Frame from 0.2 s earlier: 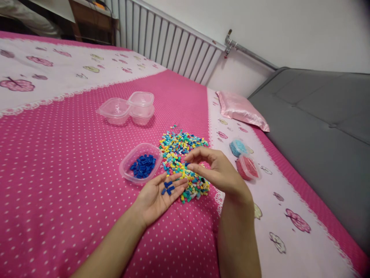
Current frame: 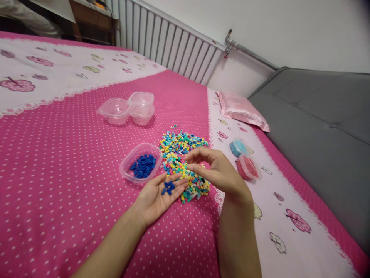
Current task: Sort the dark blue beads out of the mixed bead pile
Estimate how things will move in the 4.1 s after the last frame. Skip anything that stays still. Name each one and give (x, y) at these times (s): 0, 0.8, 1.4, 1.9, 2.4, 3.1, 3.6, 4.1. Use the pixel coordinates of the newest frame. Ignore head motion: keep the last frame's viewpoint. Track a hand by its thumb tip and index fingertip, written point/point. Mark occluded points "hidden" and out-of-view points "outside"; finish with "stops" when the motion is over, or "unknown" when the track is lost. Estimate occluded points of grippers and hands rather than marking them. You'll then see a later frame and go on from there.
dark blue bead: hidden hidden hidden (181, 156) (190, 151) (178, 170) (171, 181) (171, 181)
right hand: (188, 166)/(186, 162) (185, 160)/(182, 159) (179, 160)/(177, 159) (183, 158)/(180, 156) (190, 155)/(188, 149) (187, 174)/(184, 166) (189, 155)/(184, 152) (183, 163)/(179, 162)

